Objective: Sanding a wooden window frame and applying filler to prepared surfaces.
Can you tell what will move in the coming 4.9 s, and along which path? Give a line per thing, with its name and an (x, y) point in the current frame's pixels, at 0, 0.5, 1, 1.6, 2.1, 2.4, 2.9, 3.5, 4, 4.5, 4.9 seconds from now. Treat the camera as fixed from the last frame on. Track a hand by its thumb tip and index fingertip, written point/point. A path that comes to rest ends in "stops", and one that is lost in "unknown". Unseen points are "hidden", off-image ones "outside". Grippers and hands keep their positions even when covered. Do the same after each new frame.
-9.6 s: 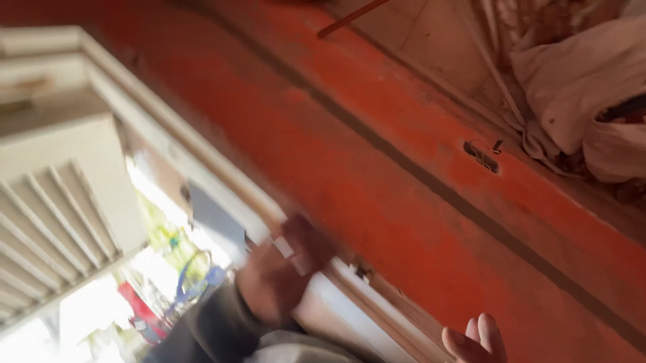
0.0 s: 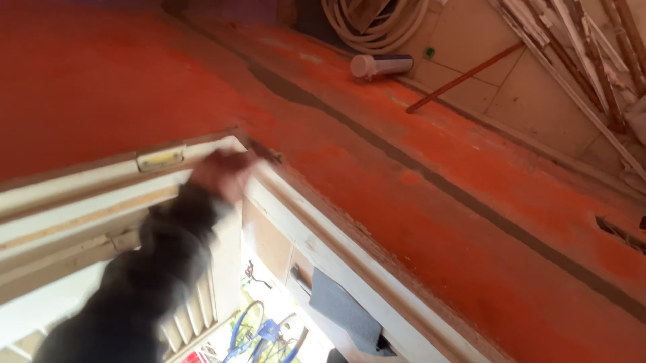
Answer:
small folded gray sandpaper piece: (261, 151) (269, 163) (251, 220) (218, 130) (205, 124) (212, 132) (223, 145) (191, 126) (210, 138) (211, 141) (209, 148)
left hand: (254, 180)/(276, 169) (247, 175)/(268, 164) (242, 226)/(240, 216) (229, 209)/(208, 180) (248, 204)/(238, 172) (247, 204)/(241, 171) (244, 202)/(240, 170) (245, 203)/(241, 173) (241, 201)/(236, 171) (240, 201)/(235, 173) (241, 202)/(231, 170)

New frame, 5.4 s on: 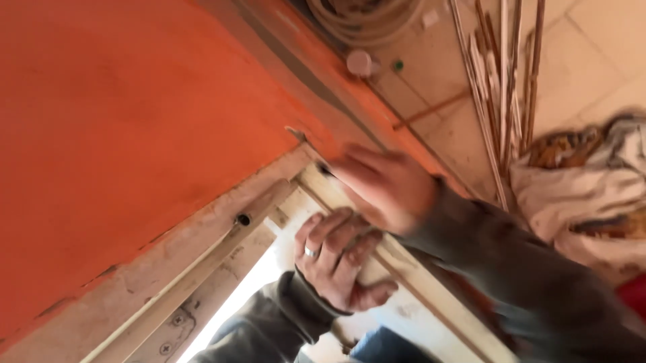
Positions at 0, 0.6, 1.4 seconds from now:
left hand: (398, 285)/(375, 235) (392, 303)/(357, 258) (391, 308)/(359, 252)
right hand: (349, 187)/(335, 171) (352, 184)/(334, 164) (338, 160)/(343, 161)

